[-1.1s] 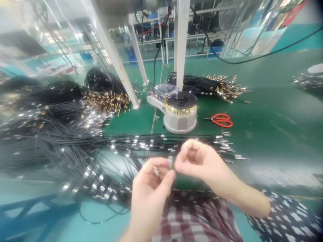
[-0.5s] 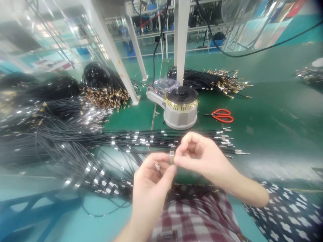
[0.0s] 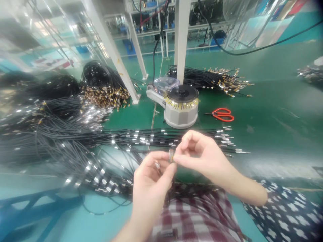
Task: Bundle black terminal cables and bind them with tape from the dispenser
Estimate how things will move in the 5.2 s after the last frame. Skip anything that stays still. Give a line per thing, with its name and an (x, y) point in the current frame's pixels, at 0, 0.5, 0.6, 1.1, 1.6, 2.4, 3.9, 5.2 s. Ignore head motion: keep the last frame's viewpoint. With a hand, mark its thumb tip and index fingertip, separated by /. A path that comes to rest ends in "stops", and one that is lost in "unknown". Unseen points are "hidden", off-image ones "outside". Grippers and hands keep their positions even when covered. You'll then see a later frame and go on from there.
black cable with silver connector: (171, 159) (170, 158) (169, 157) (166, 155) (164, 155) (166, 155) (174, 154) (170, 157)
small strip of yellow tape: (173, 160) (171, 160) (170, 159) (171, 154) (169, 154) (166, 157) hidden hidden
left hand: (175, 162)/(170, 159) (175, 161)/(168, 158) (175, 161)/(168, 158) (166, 155)/(165, 162) (165, 155)/(163, 161) (168, 159)/(166, 165) (178, 158)/(184, 161) (177, 158)/(179, 162)
right hand: (175, 159)/(186, 152) (174, 158)/(185, 152) (173, 158)/(185, 152) (175, 151)/(184, 148) (172, 152)/(172, 155) (167, 154)/(173, 162) (172, 150)/(178, 157) (195, 98)/(197, 99)

